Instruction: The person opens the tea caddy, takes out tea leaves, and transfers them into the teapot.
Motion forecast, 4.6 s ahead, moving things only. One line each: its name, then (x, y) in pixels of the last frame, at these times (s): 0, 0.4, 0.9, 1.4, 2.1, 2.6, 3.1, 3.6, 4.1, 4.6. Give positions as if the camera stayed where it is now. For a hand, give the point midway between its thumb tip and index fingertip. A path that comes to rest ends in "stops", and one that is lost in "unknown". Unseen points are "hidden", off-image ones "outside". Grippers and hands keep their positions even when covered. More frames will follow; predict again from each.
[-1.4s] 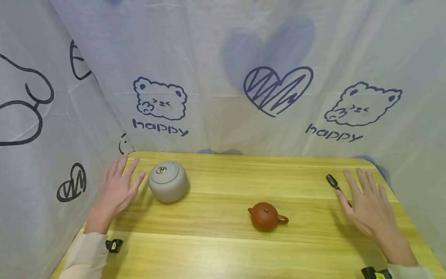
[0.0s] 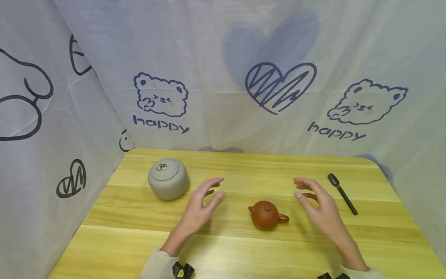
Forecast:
red-brown clay teapot: (265, 216) (265, 216) (265, 216) (265, 216) (258, 212) (251, 206) (247, 201) stops
red-brown teapot lid: (266, 208) (266, 208) (266, 208) (265, 208) (260, 205) (251, 199) (248, 193) stops
left hand: (222, 184) (238, 196) (251, 205) (252, 206) (246, 200) (239, 194) (236, 190) stops
right hand: (290, 184) (281, 190) (268, 200) (262, 203) (256, 200) (248, 193) (245, 189) (244, 187) stops

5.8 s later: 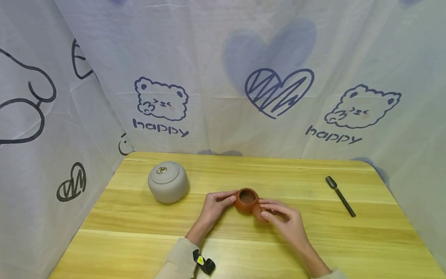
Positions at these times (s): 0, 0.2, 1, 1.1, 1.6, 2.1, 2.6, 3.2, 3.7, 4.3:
red-brown teapot lid: (261, 212) (262, 214) (263, 224) stops
left hand: (234, 192) (235, 192) (235, 192) (235, 192) (235, 192) (235, 192) (234, 192) (227, 190) (216, 180) (191, 168)
right hand: (258, 206) (259, 209) (257, 215) (258, 215) (257, 216) (257, 216) (258, 214) (259, 213) (259, 206) (240, 194)

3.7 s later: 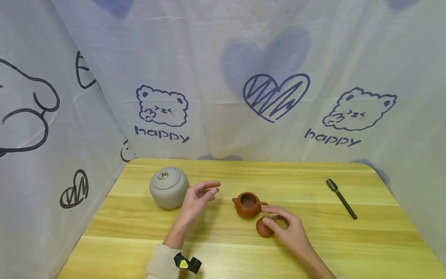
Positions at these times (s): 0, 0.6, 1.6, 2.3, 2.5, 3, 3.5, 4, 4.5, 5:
grey tea caddy lid with ring: (166, 177) (166, 177) (166, 177) (166, 177) (166, 177) (166, 177) (167, 178) (167, 178) (161, 177) (152, 179)
left hand: (217, 185) (192, 173) (161, 173) (164, 172) (164, 172) (163, 170) (163, 170) (162, 168) (156, 166) (147, 166)
right hand: (260, 210) (240, 198) (200, 191) (185, 184) (183, 184) (182, 183) unknown

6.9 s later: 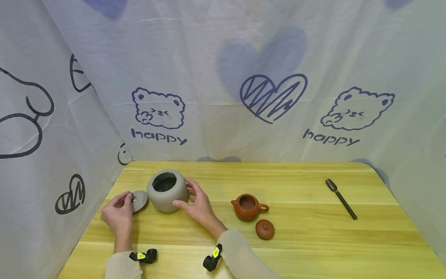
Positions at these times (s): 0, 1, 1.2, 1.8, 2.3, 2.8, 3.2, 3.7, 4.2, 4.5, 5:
left hand: (132, 189) (133, 193) (132, 193) (132, 194) (137, 191) (148, 183) (158, 185) stops

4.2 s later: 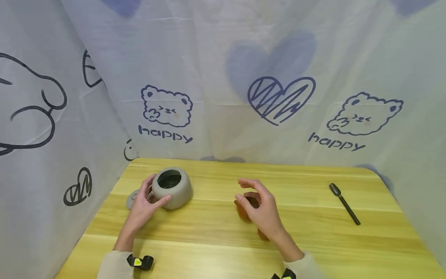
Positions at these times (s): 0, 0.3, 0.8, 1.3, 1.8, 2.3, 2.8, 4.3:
dark wooden tea scoop: (345, 204) (345, 204) (345, 204) (345, 204) (345, 204) (345, 203) (344, 203) (306, 184)
right hand: (235, 187) (252, 183) (290, 184) (323, 190) (339, 195) (341, 204) (342, 204) (314, 177)

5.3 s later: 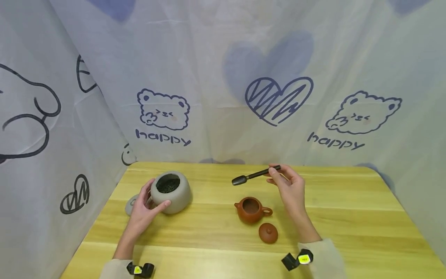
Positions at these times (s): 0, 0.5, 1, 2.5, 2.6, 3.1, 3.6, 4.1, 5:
dark wooden tea scoop: (256, 174) (235, 174) (212, 170) (176, 178) (176, 178) (173, 183) (173, 184) (177, 181) (181, 177)
right hand: (267, 166) (246, 165) (223, 162) (181, 168) (180, 168) (176, 174) (176, 176) (182, 175) (189, 167)

